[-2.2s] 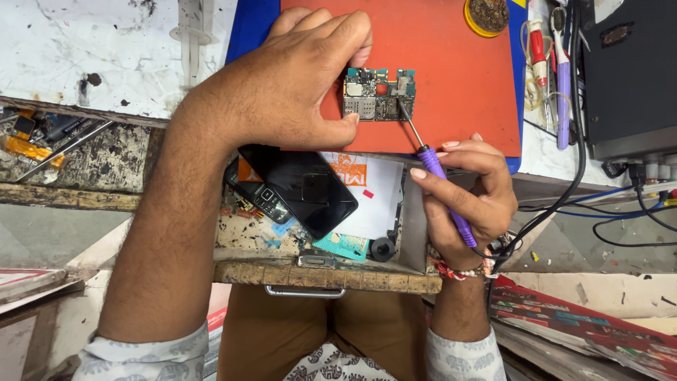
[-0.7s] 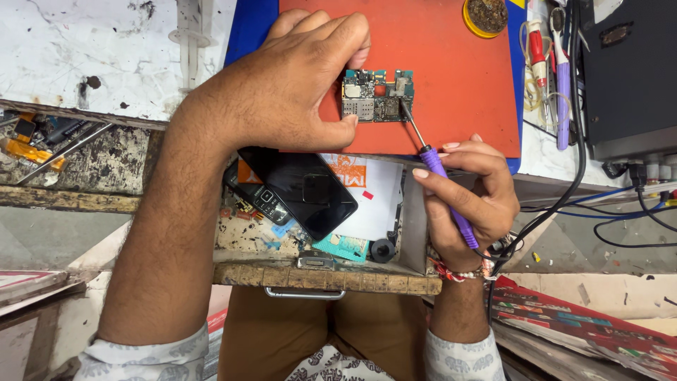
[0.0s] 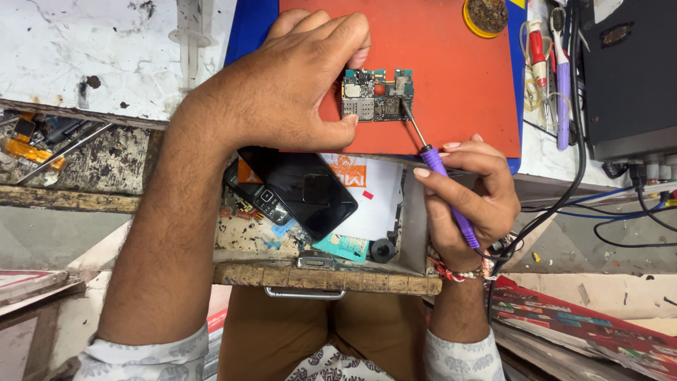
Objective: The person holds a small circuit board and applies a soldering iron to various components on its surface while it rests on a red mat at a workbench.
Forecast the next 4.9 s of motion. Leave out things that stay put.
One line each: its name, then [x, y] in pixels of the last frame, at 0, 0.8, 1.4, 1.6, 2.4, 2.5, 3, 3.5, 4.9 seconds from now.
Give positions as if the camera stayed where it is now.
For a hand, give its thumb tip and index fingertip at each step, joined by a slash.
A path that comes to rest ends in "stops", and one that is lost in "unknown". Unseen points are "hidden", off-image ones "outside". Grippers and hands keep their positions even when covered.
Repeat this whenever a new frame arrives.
purple-handled soldering iron: [441, 178] [438, 176] [441, 177] [443, 178] [438, 176] [435, 175] [429, 178] [414, 163] [500, 182]
right hand: [425, 187]/[421, 172] [423, 184]/[418, 172] [422, 184]/[422, 172] [425, 186]/[423, 173] [422, 185]/[418, 172] [421, 187]/[415, 173] [415, 192]/[397, 179] [424, 195]/[419, 172] [509, 194]/[505, 158]

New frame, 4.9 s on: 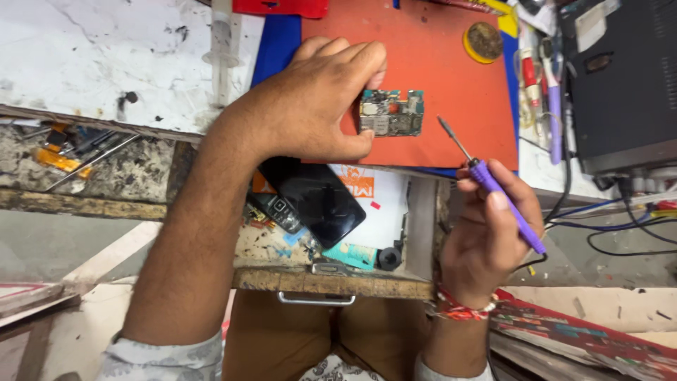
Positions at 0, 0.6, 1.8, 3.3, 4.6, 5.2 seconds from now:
purple-handled soldering iron: [493, 187] [476, 187] [442, 185] stops
right hand: [502, 198]/[497, 167] [463, 186]/[479, 176] [431, 183]/[444, 169] stops

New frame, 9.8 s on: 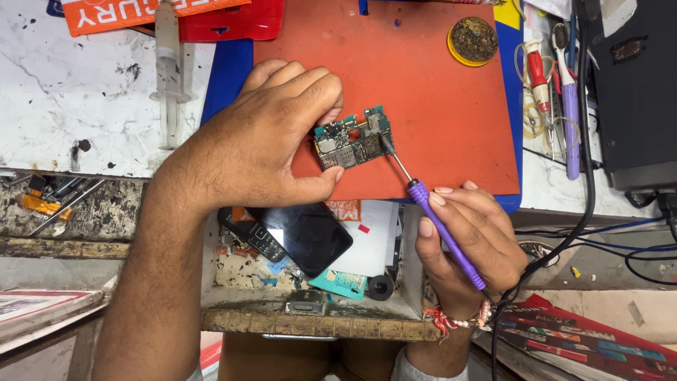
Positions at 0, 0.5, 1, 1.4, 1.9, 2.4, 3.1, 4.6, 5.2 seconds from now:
small phone circuit board: [353, 140] [355, 141] [354, 140] [354, 140] [355, 140] [355, 140] [357, 136] [532, 110] [646, 79]
purple-handled soldering iron: [433, 214] [435, 214] [433, 213] [441, 211] [440, 213] [439, 213] [452, 213] outside outside
left hand: [333, 177]/[321, 124] [333, 177]/[322, 126] [334, 178]/[321, 129] [332, 178]/[320, 129] [334, 179]/[323, 129] [334, 178]/[323, 128] [334, 171]/[321, 120] [507, 121]/[512, 81] [595, 113]/[631, 33]
right hand: [423, 213]/[436, 194] [423, 214]/[437, 195] [424, 211]/[436, 195] [431, 209]/[445, 192] [429, 211]/[443, 194] [428, 211]/[442, 194] [441, 212]/[456, 194] outside outside

